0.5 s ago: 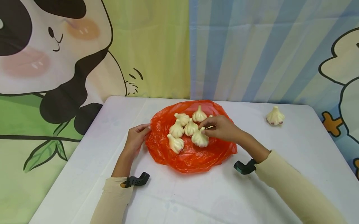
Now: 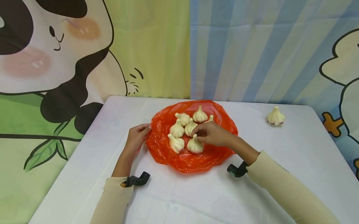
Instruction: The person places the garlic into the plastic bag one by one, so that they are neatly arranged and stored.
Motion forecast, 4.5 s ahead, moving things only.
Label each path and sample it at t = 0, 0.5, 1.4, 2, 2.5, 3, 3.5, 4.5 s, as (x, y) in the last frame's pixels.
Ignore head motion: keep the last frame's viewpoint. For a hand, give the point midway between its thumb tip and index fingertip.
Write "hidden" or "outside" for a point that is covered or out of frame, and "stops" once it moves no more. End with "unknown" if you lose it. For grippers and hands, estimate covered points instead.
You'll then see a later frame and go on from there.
right hand: (193, 139) (192, 137) (210, 125) (232, 120) (253, 115) (273, 114) (291, 112) (275, 109)

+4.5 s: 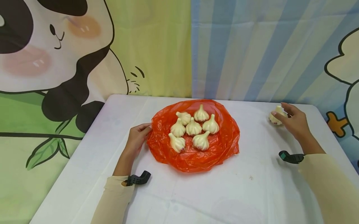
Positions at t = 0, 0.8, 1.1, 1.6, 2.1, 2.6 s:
white garlic bulb: (278, 116) (276, 116) (270, 113) (255, 111) (236, 118) (224, 130)
right hand: (278, 108) (278, 110) (273, 107) (257, 104) (238, 111) (224, 123)

